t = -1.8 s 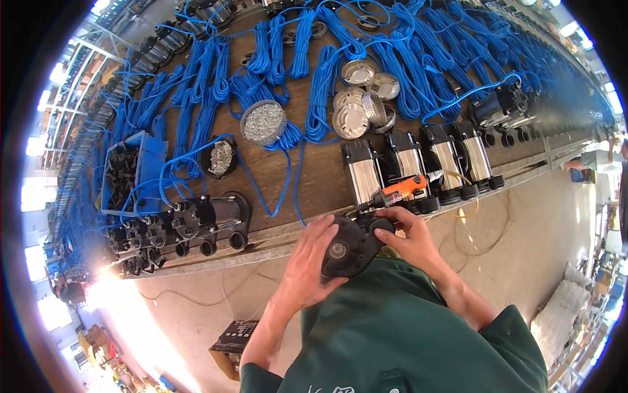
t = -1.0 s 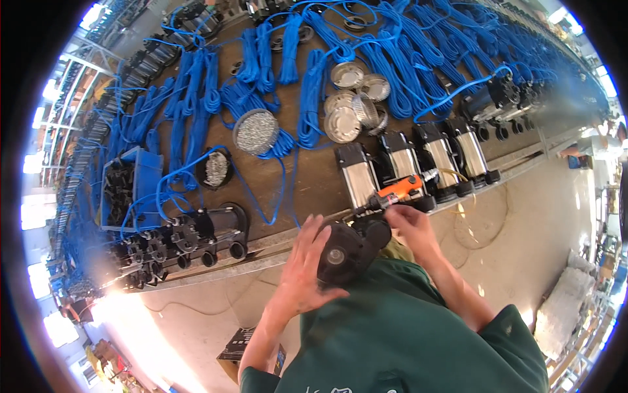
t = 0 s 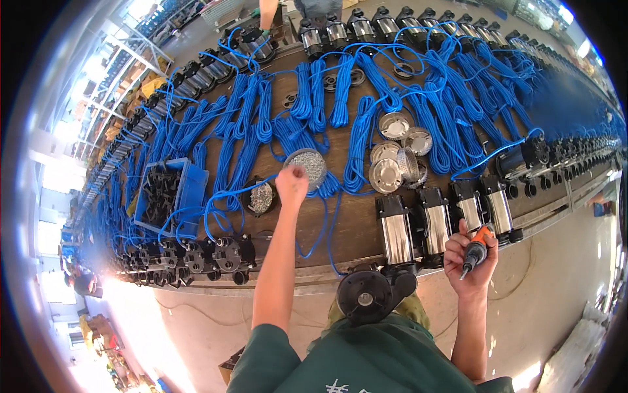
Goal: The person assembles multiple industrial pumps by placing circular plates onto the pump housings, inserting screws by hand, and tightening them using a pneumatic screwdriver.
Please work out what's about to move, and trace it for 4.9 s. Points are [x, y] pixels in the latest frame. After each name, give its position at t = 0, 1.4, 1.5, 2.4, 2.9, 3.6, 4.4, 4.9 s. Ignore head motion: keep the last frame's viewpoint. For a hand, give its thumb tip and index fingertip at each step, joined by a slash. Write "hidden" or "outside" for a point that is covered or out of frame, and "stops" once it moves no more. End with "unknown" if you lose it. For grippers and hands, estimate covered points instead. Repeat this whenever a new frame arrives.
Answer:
orange pneumatic screwdriver: [478, 246] [522, 304] [521, 304] [490, 316] [444, 308] [431, 301] [416, 269] [411, 274]
handful of small silver screws: hidden [295, 172] [295, 172] [339, 254] [355, 282] [368, 280] hidden hidden
left hand: [301, 177]/[301, 174] [287, 162]/[293, 162] [288, 162]/[294, 162] [334, 247]/[347, 229] [344, 280]/[356, 262] [360, 278]/[375, 267] [373, 270]/[381, 268] [317, 257]/[328, 232]
right hand: [490, 236]/[464, 224] [503, 304]/[513, 262] [503, 304]/[511, 262] [458, 303]/[474, 251] [411, 291]/[425, 262] [388, 294]/[392, 274] [378, 270]/[378, 252] [373, 272]/[373, 254]

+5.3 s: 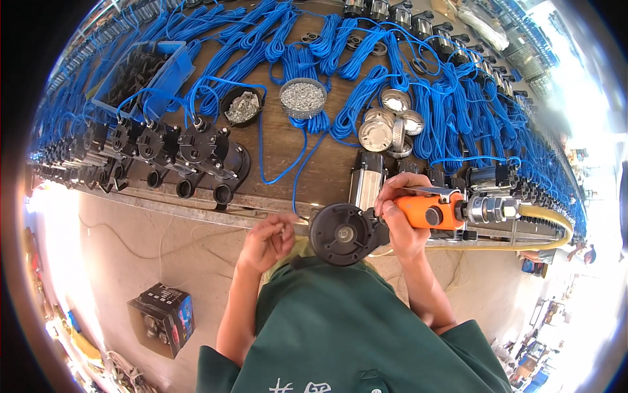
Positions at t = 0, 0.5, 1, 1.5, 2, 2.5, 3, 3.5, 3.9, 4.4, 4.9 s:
orange pneumatic screwdriver: [430, 211] [425, 212] [423, 206] [443, 243] [449, 251] [437, 262] [392, 277] [387, 277] [431, 260] [458, 234] [418, 205]
handful of small silver screws: hidden hidden hidden hidden [326, 249] [337, 265] hidden hidden hidden [339, 233] hidden
left hand: [281, 221]/[293, 214] [331, 252]/[321, 255] [327, 252]/[321, 253] [286, 241]/[295, 241] [308, 240]/[322, 245] [332, 263]/[336, 264] [338, 261]/[336, 247] [314, 253]/[312, 243] [281, 230]/[290, 227] [324, 231]/[332, 229] [333, 195]/[339, 203]
right hand: [386, 204]/[393, 182] [380, 205]/[390, 188] [379, 203]/[389, 181] [395, 238]/[410, 212] [400, 250]/[412, 222] [387, 266]/[400, 244] [351, 274]/[351, 260] [346, 273]/[343, 262] [382, 256]/[393, 236] [415, 235]/[431, 205] [372, 204]/[381, 181]

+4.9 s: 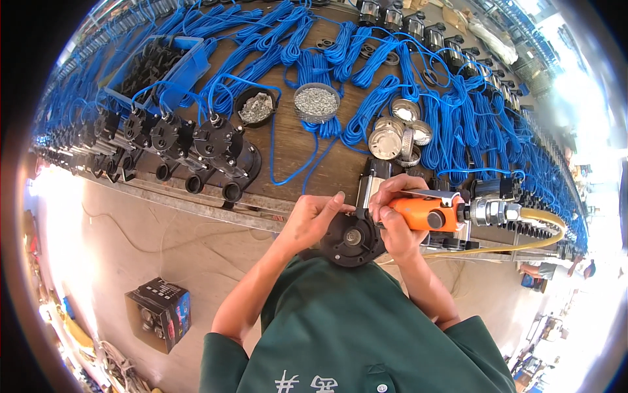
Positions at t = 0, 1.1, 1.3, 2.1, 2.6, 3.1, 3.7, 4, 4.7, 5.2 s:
orange pneumatic screwdriver: [427, 212] [460, 224] [467, 224] [434, 286] [420, 295] [457, 262] [427, 244] [409, 244] [387, 255] [400, 263]
handful of small silver screws: hidden [323, 213] [347, 219] hidden hidden [342, 249] hidden hidden hidden hidden
left hand: [344, 200]/[349, 208] [315, 204]/[325, 208] [334, 210]/[339, 215] [355, 269]/[360, 255] [307, 219]/[315, 215] [327, 239]/[339, 244] [327, 228]/[337, 234] [332, 244]/[332, 220] [334, 246]/[330, 223] [322, 103]/[322, 99]
right hand: [384, 209]/[394, 187] [411, 219]/[429, 189] [422, 223]/[439, 193] [395, 276]/[402, 264] [381, 281]/[383, 271] [406, 263]/[423, 237] [380, 242]/[388, 218] [361, 241]/[362, 222] [345, 247]/[342, 232] [356, 249]/[355, 231]

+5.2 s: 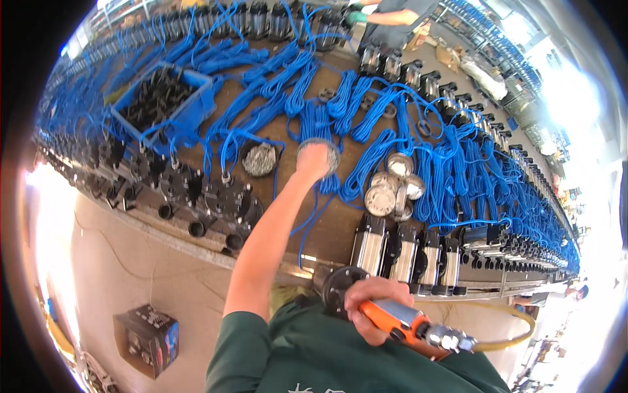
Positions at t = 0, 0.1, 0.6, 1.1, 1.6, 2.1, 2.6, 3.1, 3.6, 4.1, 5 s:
orange pneumatic screwdriver: [396, 320] [422, 328] [466, 304] [487, 297] [485, 300] [484, 305] [463, 325] [440, 317] [422, 320] [436, 332] [458, 312]
round slotted steel cover: [380, 200] [380, 200] [380, 200] [380, 200] [380, 200] [380, 200] [380, 200] [380, 200] [380, 200] [380, 202] [373, 291]
small silver screw: hidden hidden hidden [379, 244] [391, 267] [392, 272] [384, 291] hidden hidden hidden hidden
left hand: [325, 160]/[326, 157] [322, 161]/[323, 156] [316, 154]/[311, 157] [376, 236]/[381, 240] [387, 259]/[386, 264] [390, 264]/[388, 266] [382, 289]/[384, 290] [371, 316]/[380, 296] [360, 284]/[360, 264] [377, 198]/[386, 188] [358, 318]/[379, 298]
right hand: [360, 309]/[360, 296] [381, 312]/[387, 300] [440, 294]/[447, 284] [460, 286]/[480, 270] [461, 293]/[474, 274] [460, 298]/[474, 281] [432, 315]/[445, 304] [411, 307]/[422, 296] [395, 307]/[400, 300] [410, 318]/[417, 307] [440, 306]/[449, 294]

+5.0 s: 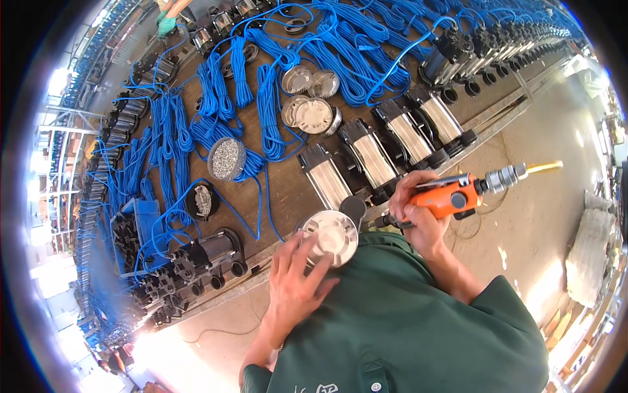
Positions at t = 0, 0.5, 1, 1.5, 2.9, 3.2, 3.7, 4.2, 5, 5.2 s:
orange pneumatic screwdriver: [444, 198] [443, 191] [441, 192] [464, 197] [462, 179] [464, 180] [455, 199] [457, 212] [456, 219] [443, 221]
few small steel screws: hidden hidden hidden hidden [205, 199] [197, 204] [304, 217] [324, 216] [354, 227] hidden
left hand: [330, 278]/[324, 252] [336, 268]/[329, 218] [334, 269]/[336, 217] [229, 180]/[226, 178] [200, 198]/[202, 197] [189, 203]/[190, 202] [286, 211]/[301, 213] [304, 207]/[320, 213] [346, 237]/[353, 224] [344, 244]/[343, 221]
right hand: [407, 209]/[409, 185] [409, 204]/[408, 184] [408, 204]/[406, 182] [441, 200]/[440, 180] [445, 183]/[442, 164] [441, 183]/[437, 162] [410, 212]/[413, 165] [403, 222]/[417, 184] [411, 224]/[423, 201] [401, 228]/[411, 204]

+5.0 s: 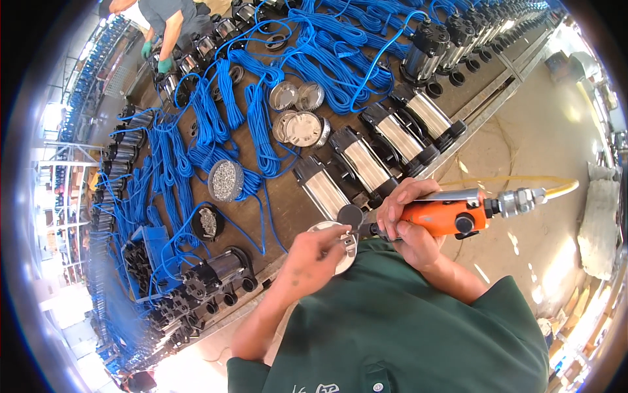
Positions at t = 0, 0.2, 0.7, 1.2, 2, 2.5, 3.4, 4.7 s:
orange pneumatic screwdriver: [443, 214] [432, 218] [413, 224] [401, 231] [395, 233] [407, 222] [390, 203] [367, 219]
few small steel screws: [349, 233] hidden hidden hidden hidden [276, 254] [309, 228] [306, 246]
left hand: [342, 243]/[349, 230] [340, 251]/[338, 229] [320, 256]/[300, 235] [319, 252]/[302, 233] [317, 253]/[300, 234] [271, 255]/[271, 243] [302, 228]/[310, 230] [291, 242]/[302, 241]
right hand: [398, 225]/[406, 201] [392, 230]/[397, 205] [372, 236]/[370, 215] [356, 238]/[349, 225] [352, 241]/[348, 230] [360, 239]/[360, 212] [343, 220]/[342, 190] [333, 237]/[322, 202]

